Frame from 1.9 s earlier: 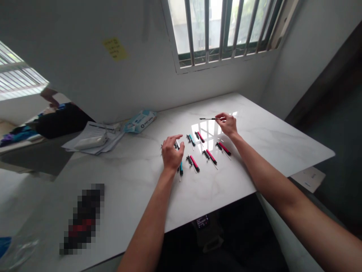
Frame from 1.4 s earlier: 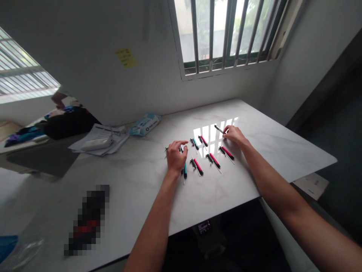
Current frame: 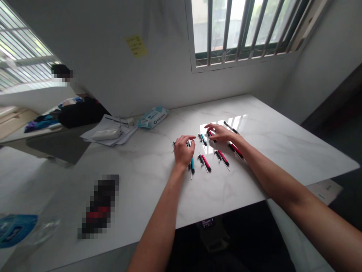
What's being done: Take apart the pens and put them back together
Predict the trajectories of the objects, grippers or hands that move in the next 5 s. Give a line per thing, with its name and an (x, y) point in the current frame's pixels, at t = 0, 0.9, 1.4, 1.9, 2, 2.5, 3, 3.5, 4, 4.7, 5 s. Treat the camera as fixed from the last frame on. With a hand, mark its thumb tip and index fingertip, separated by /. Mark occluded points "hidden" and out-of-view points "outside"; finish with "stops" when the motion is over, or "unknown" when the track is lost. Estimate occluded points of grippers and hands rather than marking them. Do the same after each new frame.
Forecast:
black pen grip section: (208, 134) (209, 135) (194, 142) hidden hidden hidden hidden hidden hidden hidden hidden
small metal pen tip: hidden hidden hidden hidden (206, 131) (202, 133) (200, 142) (199, 144) stops
left hand: (192, 141)/(196, 139) (193, 142)/(197, 139) (193, 135)/(191, 133) (188, 135)/(187, 134) (188, 134)/(187, 134) (193, 137)/(192, 135) (195, 145)/(193, 144) (198, 146)/(197, 145) stops
right hand: (210, 138)/(204, 129) (210, 138)/(204, 129) (194, 146)/(186, 134) (207, 132)/(204, 130) (208, 131)/(204, 130) (202, 137)/(202, 133) (200, 144)/(200, 140) (198, 146)/(198, 142) (198, 145)/(198, 145) (199, 145)/(200, 148) (199, 146)/(200, 148)

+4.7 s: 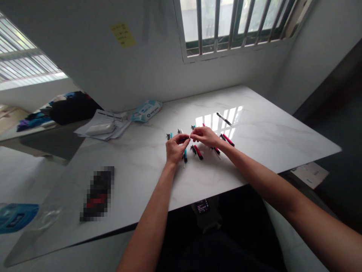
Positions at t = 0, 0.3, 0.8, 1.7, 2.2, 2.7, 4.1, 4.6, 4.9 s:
red pen barrel: (204, 125) (204, 125) (204, 125) (204, 125) (206, 124) (183, 139) (179, 136) stops
black pen grip section: hidden hidden (182, 136) (168, 128) (171, 129) (179, 132) (183, 135) (185, 134) (186, 134)
left hand: (191, 138)/(190, 137) (191, 138)/(189, 137) (189, 136)/(183, 132) (174, 130)/(171, 128) (178, 131)/(175, 129) (184, 135)/(183, 133) (188, 137)/(184, 132) (189, 136)/(187, 132) (190, 137)/(188, 133)
right hand: (189, 136)/(192, 139) (189, 137)/(191, 139) (188, 135)/(192, 140) (209, 128)/(198, 114) (208, 131)/(199, 118) (188, 148)/(173, 130) (191, 126)/(192, 126) (189, 128)/(189, 127) (190, 127)/(190, 130)

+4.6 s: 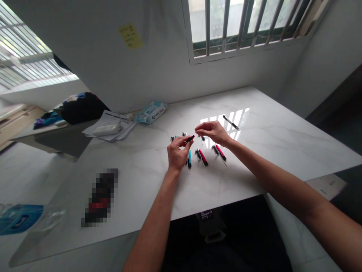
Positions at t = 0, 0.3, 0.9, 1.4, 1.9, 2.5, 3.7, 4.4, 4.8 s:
red pen barrel: (186, 141) (188, 140) (190, 141) (191, 141) (192, 141) (193, 140) (195, 141) (193, 141) (188, 142)
thin pen refill: hidden hidden hidden (214, 125) (213, 127) (214, 127) (204, 118) (199, 116) (196, 118)
right hand: (195, 132)/(195, 130) (196, 131)/(195, 134) (201, 131)/(206, 132) (219, 129)/(219, 129) (219, 126)/(219, 126) (219, 125)/(215, 123) (200, 126)/(199, 127) (193, 128)/(194, 127) (191, 129)/(193, 128)

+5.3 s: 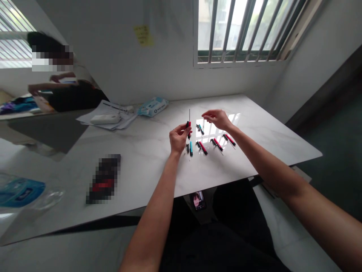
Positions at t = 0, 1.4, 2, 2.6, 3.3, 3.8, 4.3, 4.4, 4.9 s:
black pen grip section: (187, 125) (190, 131) (192, 132) (191, 132) (192, 132) (196, 133) (211, 118) (214, 115) (207, 123)
thin pen refill: (189, 116) (201, 126) (201, 126) (201, 126) (200, 127) (201, 126) (201, 125) (198, 125) (194, 128)
left hand: (193, 127)/(190, 123) (190, 134)/(192, 131) (192, 134)/(194, 131) (192, 134)/(194, 132) (192, 134)/(194, 131) (198, 134)/(198, 132) (194, 133)/(195, 131) (192, 132)/(194, 129) (187, 132)/(190, 129)
right hand: (202, 118)/(201, 118) (208, 123)/(208, 121) (206, 123)/(207, 119) (206, 123)/(207, 119) (205, 125)/(205, 120) (198, 136)/(197, 132) (211, 119)/(212, 118) (213, 117)/(213, 116) (206, 123)/(204, 123)

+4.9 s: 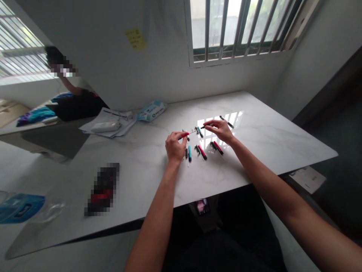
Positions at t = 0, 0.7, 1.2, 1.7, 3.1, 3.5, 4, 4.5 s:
red pen barrel: (184, 135) (185, 135) (189, 137) (189, 137) (191, 137) stops
black pen grip section: (205, 126) (203, 129) (197, 136) stops
left hand: (186, 136)/(188, 133) (187, 137)/(189, 134) (192, 139)/(195, 138) (191, 139)/(194, 137) (192, 139)/(197, 135) stops
right hand: (204, 127)/(203, 126) (203, 131)/(201, 129) (200, 136)/(199, 135) (200, 138)/(198, 135) (201, 135)/(201, 135) (200, 133)/(203, 137) (201, 132)/(203, 136) (201, 133)/(201, 134)

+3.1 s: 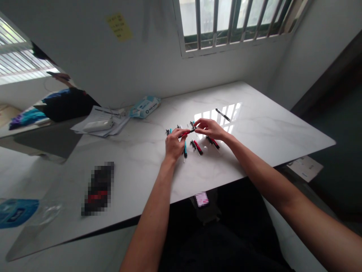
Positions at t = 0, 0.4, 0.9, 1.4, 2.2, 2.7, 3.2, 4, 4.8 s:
red pen barrel: (185, 132) (185, 132) (187, 132) (187, 132) (187, 133) (185, 136) (181, 136) (201, 116) (221, 115)
black pen grip section: (192, 130) (193, 131) (194, 131) (193, 130) (194, 131) (191, 133) (188, 135) (210, 118) (227, 120)
left hand: (186, 134)/(191, 131) (188, 135)/(192, 132) (188, 135)/(192, 132) (188, 135)/(193, 131) (189, 136)/(193, 132) (186, 134)/(187, 129) (181, 131)/(181, 127) (176, 131)/(178, 127) (175, 130)/(178, 127)
right hand: (195, 130)/(195, 130) (194, 128)/(198, 132) (195, 127)/(198, 131) (195, 128)/(196, 129) (194, 127)/(200, 132) (192, 132)/(194, 134) (189, 134)/(192, 136) (207, 119)/(209, 120) (223, 119)/(227, 119)

